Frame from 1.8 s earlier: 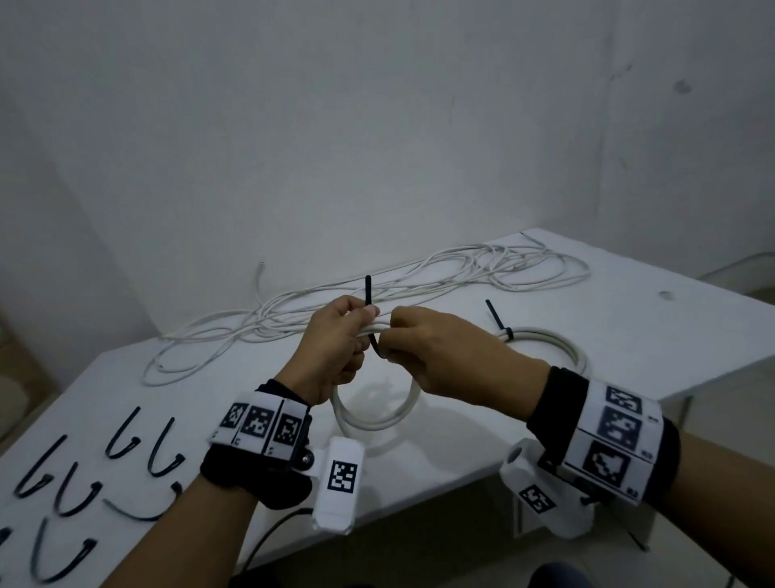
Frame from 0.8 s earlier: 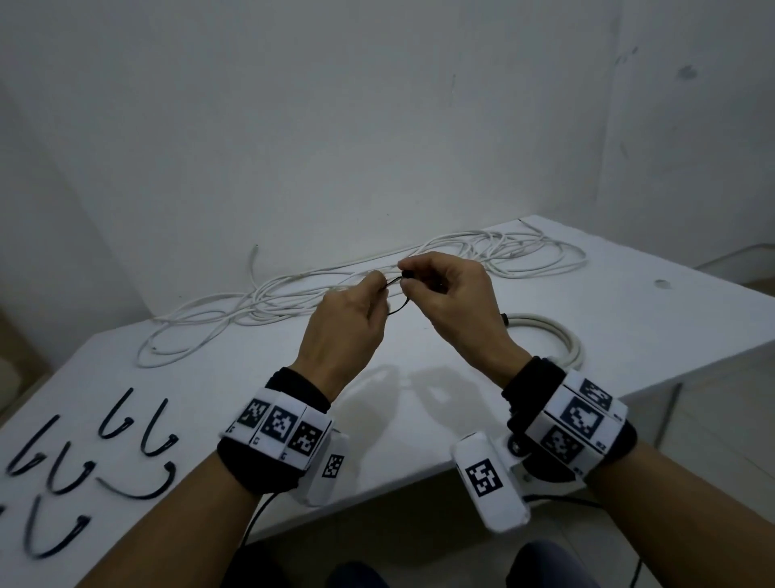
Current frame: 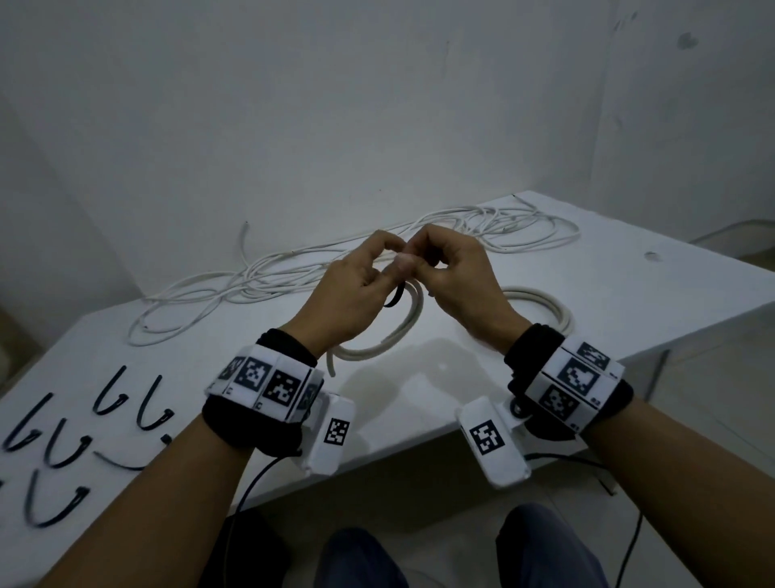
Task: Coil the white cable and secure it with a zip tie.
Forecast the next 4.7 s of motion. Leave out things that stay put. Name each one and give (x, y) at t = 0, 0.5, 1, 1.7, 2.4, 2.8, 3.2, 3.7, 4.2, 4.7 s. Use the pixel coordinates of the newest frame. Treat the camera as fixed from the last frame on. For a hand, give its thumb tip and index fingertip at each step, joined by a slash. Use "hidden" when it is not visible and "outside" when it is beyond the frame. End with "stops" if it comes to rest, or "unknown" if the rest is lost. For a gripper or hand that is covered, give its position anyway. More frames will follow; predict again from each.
white cable: (379, 320) (376, 315) (392, 325) (413, 312) (511, 299) (529, 289) (531, 309) (530, 311) (517, 304) (517, 304)
black zip tie: (397, 293) (396, 224) (395, 226) (384, 218) (502, 228) (526, 228) (504, 268) (497, 272) stops
left hand: (412, 253)/(410, 258) (393, 236)/(385, 261) (402, 259)/(396, 277) (403, 255)/(403, 256) (484, 332)/(490, 306) (504, 308)/(496, 293) (519, 323)/(493, 306) (523, 324)/(496, 308) (460, 259)/(443, 261) (418, 249)/(407, 244)
right hand: (399, 255)/(411, 265) (397, 196)/(400, 200) (385, 221)/(398, 237) (429, 280)/(428, 285) (528, 279)/(527, 291) (544, 272)/(551, 264) (542, 287)/(538, 284) (534, 288)/(534, 283) (526, 247)/(530, 251) (494, 238)/(496, 225)

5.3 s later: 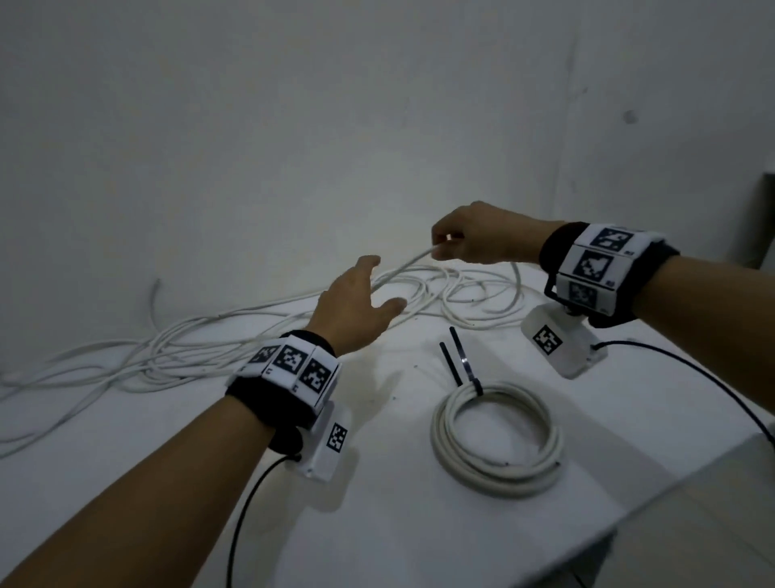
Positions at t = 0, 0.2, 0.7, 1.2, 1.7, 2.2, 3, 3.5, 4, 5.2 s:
white cable: (430, 252) (419, 215) (409, 204) (381, 310) (390, 384) (371, 371) (334, 385) (304, 358) (251, 375) (363, 436)
left hand: (402, 295)/(381, 261) (386, 240)/(385, 274) (309, 301)/(303, 342) (310, 292)/(329, 309) (354, 324)/(354, 341) (304, 332)/(315, 333) (265, 343)/(270, 335) (222, 324)/(220, 319) (156, 347)/(148, 342) (328, 359)/(333, 363)
right hand: (431, 250)/(444, 254) (417, 214)/(436, 221) (571, 121)/(574, 152) (438, 362)/(429, 383) (373, 329)/(371, 287) (380, 313)/(382, 329) (396, 307)/(362, 337) (303, 450)/(262, 494) (417, 379)/(415, 381) (372, 353)/(356, 355)

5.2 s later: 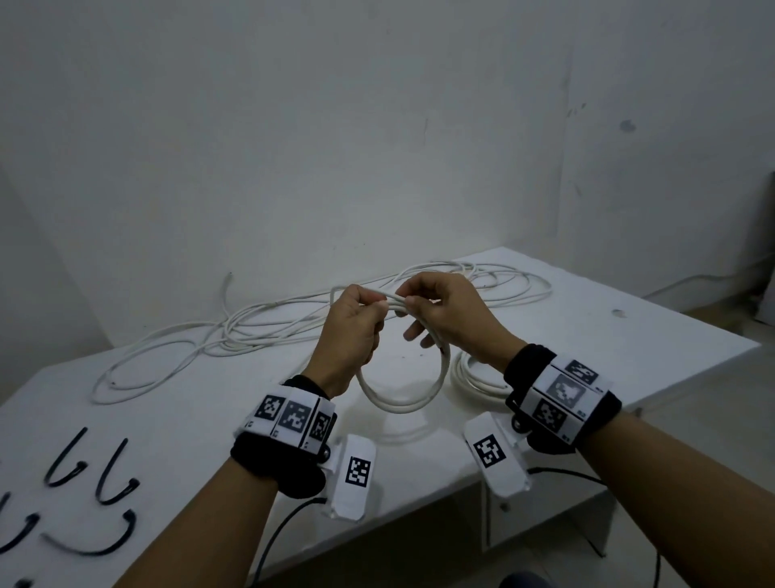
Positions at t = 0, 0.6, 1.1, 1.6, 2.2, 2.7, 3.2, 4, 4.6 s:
white cable: (403, 354) (412, 343) (382, 271) (377, 277) (365, 309) (383, 334) (385, 340) (392, 363) (393, 359)
left hand: (380, 301)/(384, 302) (383, 298)/(371, 305) (337, 241)/(348, 253) (329, 245)/(341, 261) (317, 276)/(330, 292) (349, 286)/(354, 307) (353, 291)/(347, 284) (372, 307)/(369, 325) (369, 333)/(364, 347)
right hand: (409, 297)/(398, 298) (411, 288)/(400, 290) (430, 301)/(428, 315) (385, 327)/(377, 315) (455, 294)/(445, 276) (427, 324)/(409, 327) (417, 308)/(404, 332) (387, 317)/(398, 323) (392, 310)/(397, 313)

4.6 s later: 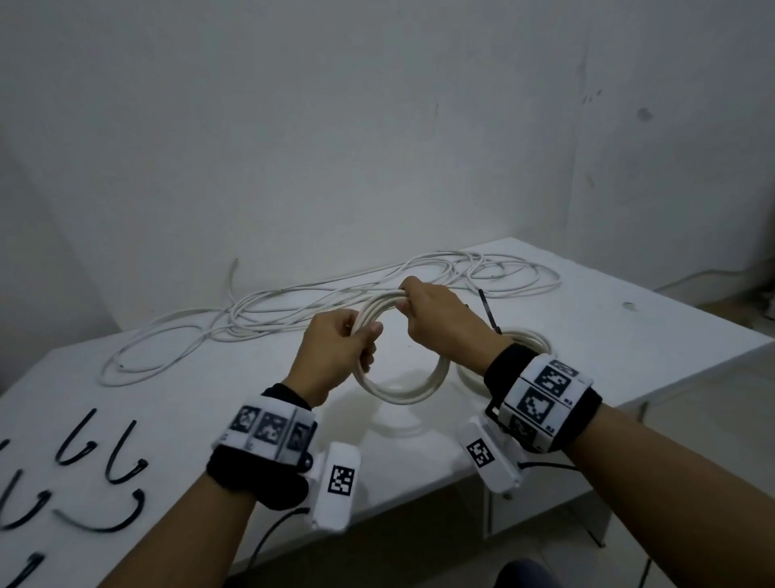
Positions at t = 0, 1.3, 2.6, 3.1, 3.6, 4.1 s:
white cable: (401, 347) (283, 397) (99, 466) (295, 400) (354, 422) (354, 429)
black zip tie: (107, 530) hidden (189, 479) (295, 396) (327, 343) (335, 364)
left hand: (377, 320)/(371, 334) (245, 344)/(240, 356) (64, 401)/(31, 423) (268, 335)/(258, 352) (329, 354)/(344, 364) (333, 363)/(339, 356)
right hand: (400, 298)/(405, 301) (301, 343)/(277, 347) (249, 457)/(243, 461) (335, 411)/(329, 410) (351, 384)/(351, 379) (343, 361)/(351, 337)

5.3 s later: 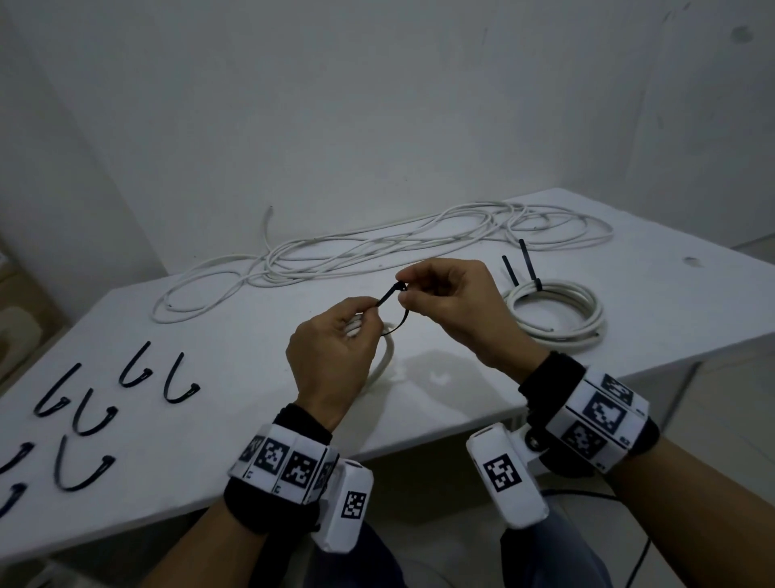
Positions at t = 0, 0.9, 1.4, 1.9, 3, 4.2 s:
white cable: (375, 352) (376, 324) (400, 359) (397, 352) (400, 339) (431, 335)
black zip tie: (397, 303) (400, 303) (407, 309) (397, 264) (353, 247) (391, 256)
left hand: (371, 304)/(378, 298) (395, 295)/(398, 294) (406, 292)/(409, 284) (396, 288)/(402, 265) (373, 270)/(376, 280) (392, 316)/(386, 296)
right hand: (401, 294)/(397, 280) (399, 302)/(398, 296) (396, 276)/(403, 281) (389, 222)/(402, 233) (409, 287)/(424, 290) (446, 287)/(441, 282)

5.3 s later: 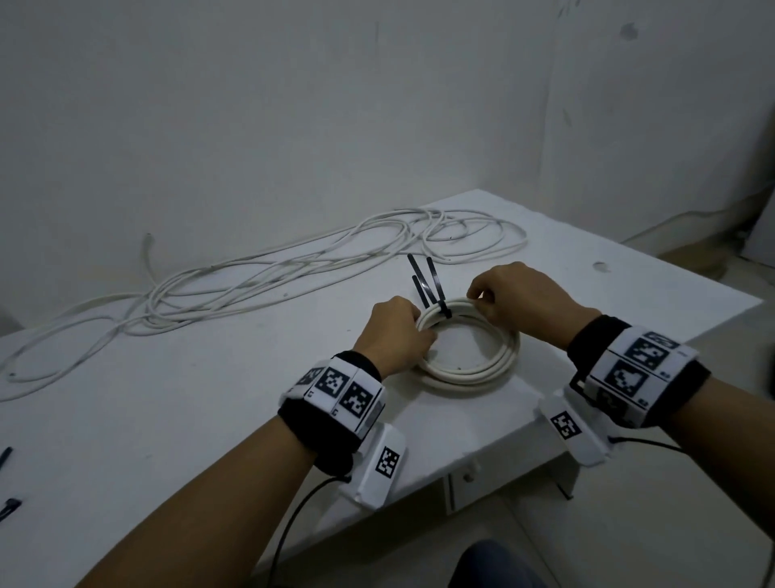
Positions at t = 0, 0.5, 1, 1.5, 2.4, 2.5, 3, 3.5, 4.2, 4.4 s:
white cable: (467, 339) (448, 335) stops
white cable: hidden hidden (370, 235) (345, 210) (224, 147) (227, 193) (204, 227) (203, 266) (245, 241) (255, 208)
left hand: (431, 330)/(418, 342) (393, 280)/(372, 276) (343, 263)/(327, 253) (324, 250)/(306, 228) (119, 88)/(127, 146) (73, 76)/(94, 140) (113, 163)/(129, 197) (96, 189)/(112, 248) (118, 222)/(123, 241) (195, 257)/(172, 248)
right hand: (477, 297)/(469, 297) (461, 260)/(461, 260) (392, 244)/(385, 233) (361, 200)/(367, 203) outside/(247, 42) (261, 71)/(272, 126) (331, 175)/(321, 238) (311, 187)/(319, 242) (351, 154)/(341, 209) (377, 131)/(352, 174)

